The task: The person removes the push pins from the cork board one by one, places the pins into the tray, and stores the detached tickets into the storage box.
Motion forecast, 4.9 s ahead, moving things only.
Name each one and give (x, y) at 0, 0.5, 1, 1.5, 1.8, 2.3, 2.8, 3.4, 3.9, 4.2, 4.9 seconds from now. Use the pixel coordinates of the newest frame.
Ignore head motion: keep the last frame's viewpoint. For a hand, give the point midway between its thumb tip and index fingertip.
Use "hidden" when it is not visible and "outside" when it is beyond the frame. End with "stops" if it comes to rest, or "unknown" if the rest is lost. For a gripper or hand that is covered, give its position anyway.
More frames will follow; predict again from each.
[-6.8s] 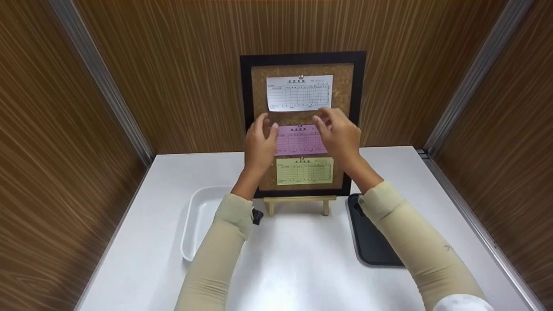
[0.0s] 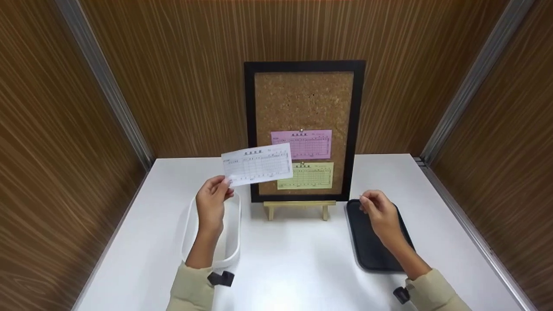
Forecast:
white paper ticket: hidden (239, 190) (218, 201) (208, 213) (207, 226) (213, 232) (217, 231) (209, 220) (221, 235) (213, 235) (213, 235)
small metal push pin: hidden (374, 216) (378, 226) (377, 234) (377, 237) stops

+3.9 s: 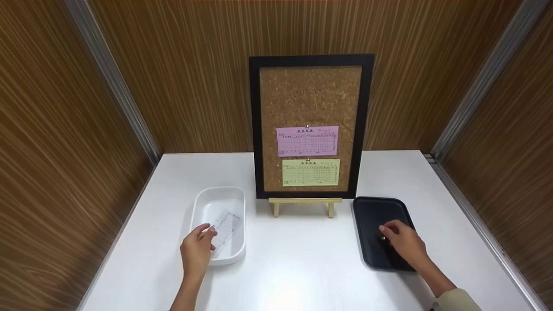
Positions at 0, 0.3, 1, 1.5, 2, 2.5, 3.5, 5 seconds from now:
white paper ticket: (223, 233) (211, 234) stops
left hand: (216, 224) (226, 215) (268, 165) (281, 137) (284, 133) (287, 130) (287, 131) (285, 126)
right hand: (386, 223) (384, 216) (356, 174) (336, 155) (331, 146) (317, 132) (312, 128) (311, 125)

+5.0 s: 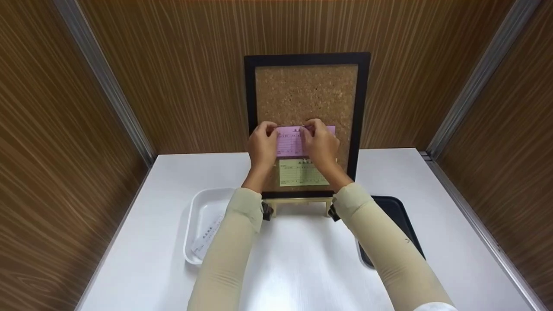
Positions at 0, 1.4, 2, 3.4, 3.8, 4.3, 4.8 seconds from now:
pink paper ticket: (300, 141) (301, 142) (302, 141) (294, 150) (276, 162) (251, 179) (228, 195)
small metal push pin: (303, 126) (304, 127) (304, 129) (332, 158) (353, 179) (381, 201) (380, 215)
left hand: (281, 126) (280, 127) (280, 127) (270, 141) (254, 155) (232, 174) (204, 195)
right hand: (308, 124) (308, 127) (308, 130) (339, 159) (359, 179) (387, 201) (387, 214)

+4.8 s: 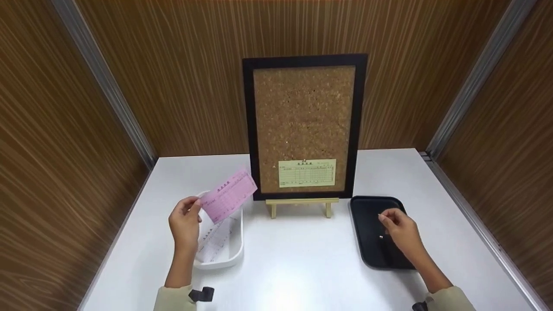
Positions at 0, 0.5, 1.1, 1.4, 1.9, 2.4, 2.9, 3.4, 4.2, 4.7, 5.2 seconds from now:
pink paper ticket: (227, 196) (202, 218) (201, 222) (204, 217) (215, 218) (210, 226) (214, 235) stops
small metal push pin: (379, 215) (383, 222) (390, 229) (389, 228) (390, 229) (388, 234) (388, 238) hidden hidden hidden hidden
left hand: (203, 197) (190, 214) (186, 223) (194, 214) (195, 218) (188, 228) (192, 229) (198, 221) (249, 187) (264, 182) (271, 181)
right hand: (386, 214) (389, 221) (395, 226) (394, 226) (395, 227) (394, 232) (394, 234) (391, 221) (361, 196) (350, 194) (343, 190)

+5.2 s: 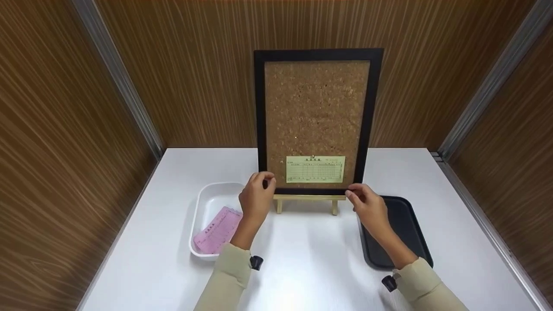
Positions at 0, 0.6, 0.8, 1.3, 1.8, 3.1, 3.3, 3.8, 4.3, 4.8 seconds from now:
left hand: (279, 176) (284, 171) (284, 167) (292, 158) (292, 156) (297, 155) (300, 155) (302, 157) (297, 157) (294, 155)
right hand: (352, 188) (342, 181) (338, 177) (326, 163) (321, 160) (318, 158) stops

